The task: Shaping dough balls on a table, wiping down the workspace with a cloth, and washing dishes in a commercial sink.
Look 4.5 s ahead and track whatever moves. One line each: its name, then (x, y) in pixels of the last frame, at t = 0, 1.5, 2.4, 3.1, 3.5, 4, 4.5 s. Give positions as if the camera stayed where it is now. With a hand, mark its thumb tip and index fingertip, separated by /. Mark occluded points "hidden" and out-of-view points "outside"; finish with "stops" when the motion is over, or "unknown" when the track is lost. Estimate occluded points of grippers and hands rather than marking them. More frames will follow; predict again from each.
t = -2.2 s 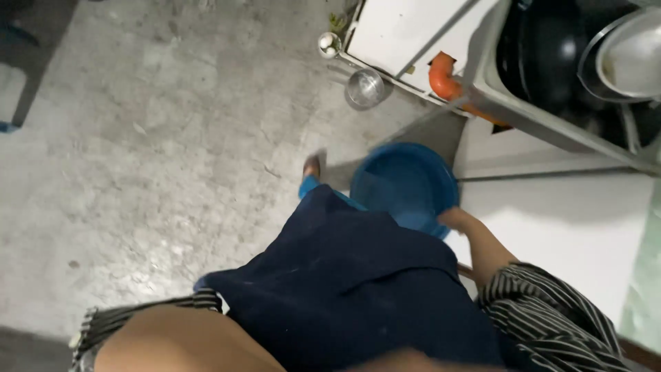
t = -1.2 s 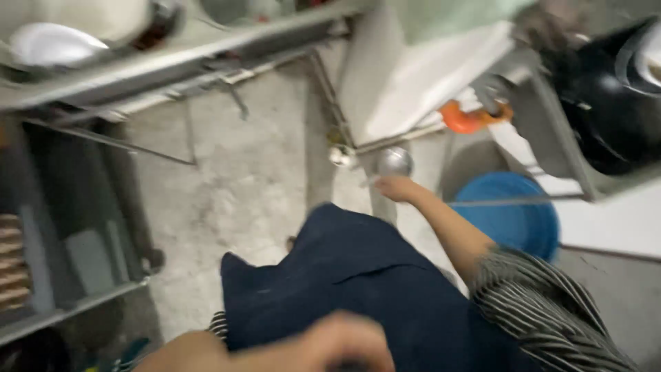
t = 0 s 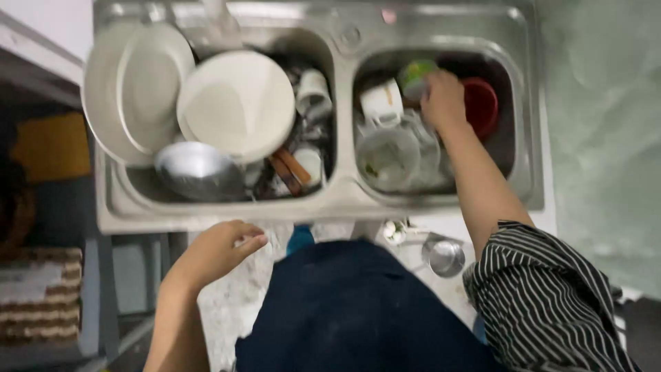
yellow and green sponge: hidden (385, 85) (513, 228) outside outside outside outside
plastic tub with green label: (416, 80) (422, 92) (422, 92) hidden hidden hidden hidden
left hand: (265, 238)/(261, 237) (247, 152)/(249, 145) (353, 200)/(359, 191) outside outside outside outside
right hand: (426, 92)/(426, 73) (401, 98)/(403, 79) (548, 234)/(527, 201) outside outside outside outside

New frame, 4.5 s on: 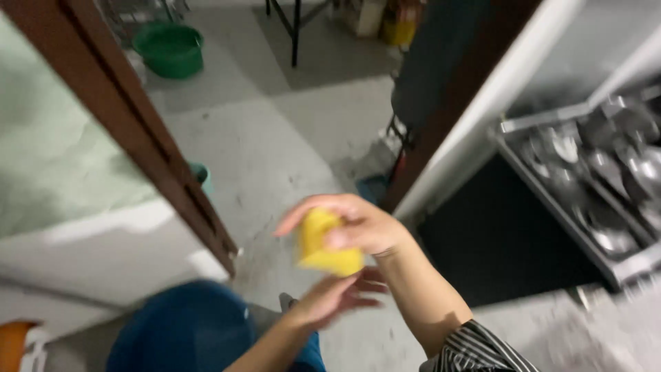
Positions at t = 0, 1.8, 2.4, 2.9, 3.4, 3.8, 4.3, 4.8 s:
yellow and green sponge: (326, 244) hidden hidden hidden outside outside outside outside
left hand: (359, 271)/(379, 269) outside outside outside outside outside/(20, 2) outside outside

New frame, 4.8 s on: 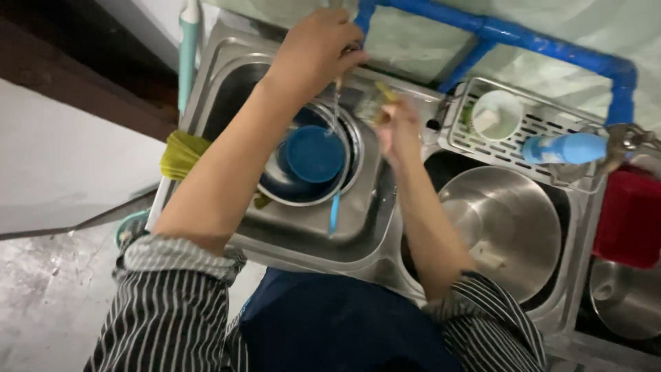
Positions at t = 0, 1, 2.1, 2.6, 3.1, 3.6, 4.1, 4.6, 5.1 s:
yellow and green sponge: (384, 101) (501, 100) (477, 116) (412, 119) (312, 109) (311, 113) hidden hidden hidden
small blue plastic bowl: (315, 154) (315, 154) (315, 154) (318, 158) (306, 125) (323, 135) (340, 139) (321, 148) (333, 119)
left hand: (363, 57)/(355, 41) (318, 58)/(320, 56) (352, 115)/(355, 114) (293, 153)/(295, 136) (294, 113)/(284, 121) (302, 114)/(293, 128) (314, 115)/(300, 131) (312, 114)/(322, 118) (298, 99)/(309, 111)
right hand: (393, 109)/(393, 100) (498, 115)/(512, 104) (476, 119)/(474, 112) (431, 124)/(433, 118) (319, 117)/(321, 113) (313, 123)/(314, 117) (314, 132)/(318, 127) (326, 134)/(326, 134) (307, 118)/(307, 107)

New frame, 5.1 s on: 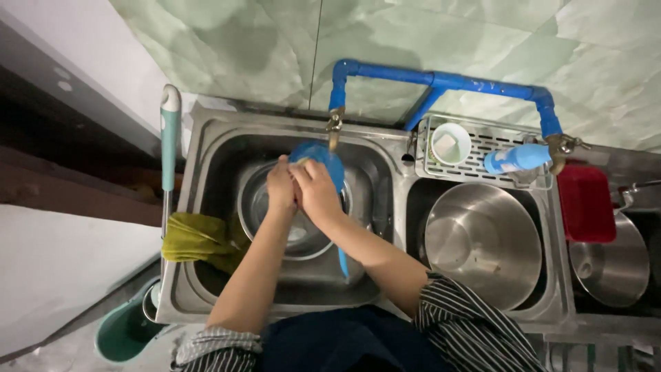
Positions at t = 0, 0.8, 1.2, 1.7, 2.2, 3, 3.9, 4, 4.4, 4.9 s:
yellow and green sponge: hidden hidden hidden (443, 137) (403, 146) (322, 163) hidden hidden hidden hidden
small blue plastic bowl: (318, 167) (319, 173) (333, 173) (332, 171) (331, 171) (321, 211) (289, 215) (296, 220) (414, 217) (443, 244)
round shallow steel plate: (289, 209) (289, 209) (289, 209) (289, 209) (289, 209) (289, 209) (289, 209) (289, 209) (287, 205) (266, 202)
left hand: (282, 156)/(293, 165) (293, 156)/(309, 158) (296, 156)/(309, 158) (313, 153)/(311, 155) (318, 157)/(321, 159) (309, 173)/(319, 189) (272, 184)/(290, 187) (281, 186)/(295, 189) (256, 190)/(238, 176) (256, 186)/(261, 161)
right hand: (300, 173)/(298, 163) (331, 159)/(331, 159) (389, 145)/(390, 142) (445, 142)/(444, 132) (407, 149)/(412, 142) (322, 163)/(322, 150) (304, 205)/(293, 200) (306, 206)/(300, 206) (443, 203)/(432, 203) (478, 219)/(485, 218)

